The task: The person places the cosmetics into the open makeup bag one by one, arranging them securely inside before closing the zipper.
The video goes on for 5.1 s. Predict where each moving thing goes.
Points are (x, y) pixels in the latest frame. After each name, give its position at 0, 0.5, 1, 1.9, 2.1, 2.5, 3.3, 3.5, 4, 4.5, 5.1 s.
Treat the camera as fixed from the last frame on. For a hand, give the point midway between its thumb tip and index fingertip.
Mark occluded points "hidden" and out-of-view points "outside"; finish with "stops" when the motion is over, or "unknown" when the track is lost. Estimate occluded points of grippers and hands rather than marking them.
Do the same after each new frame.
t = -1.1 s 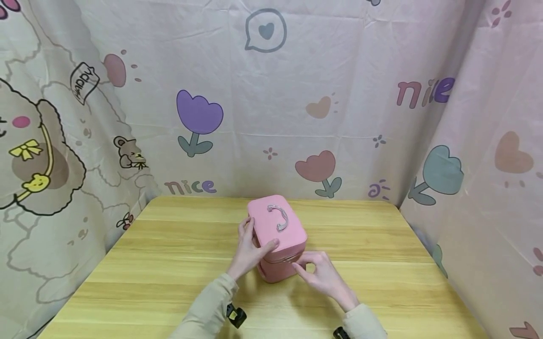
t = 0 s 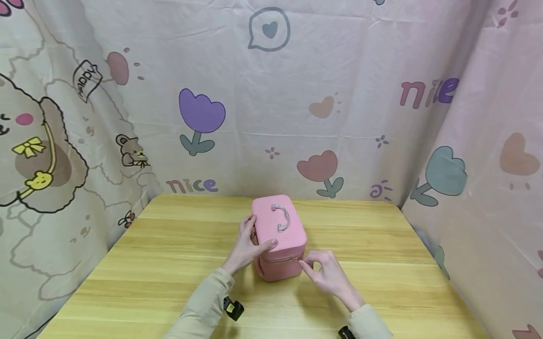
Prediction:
right hand: (296, 270) (306, 266) (298, 272) (294, 276) (289, 276) (284, 276) (287, 277) (291, 274) (299, 266) (300, 263) (298, 269)

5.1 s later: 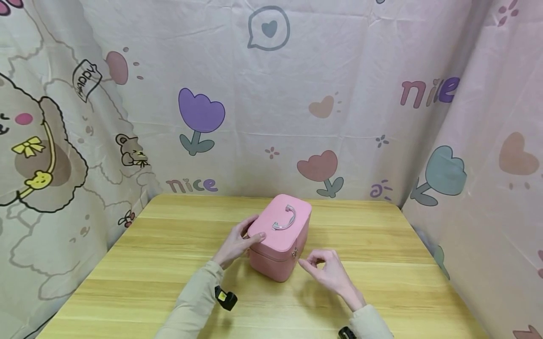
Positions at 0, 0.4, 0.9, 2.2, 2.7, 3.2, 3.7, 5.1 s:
right hand: (297, 269) (296, 257) (290, 249) (291, 243) (293, 240) (297, 237) (301, 232) (314, 226)

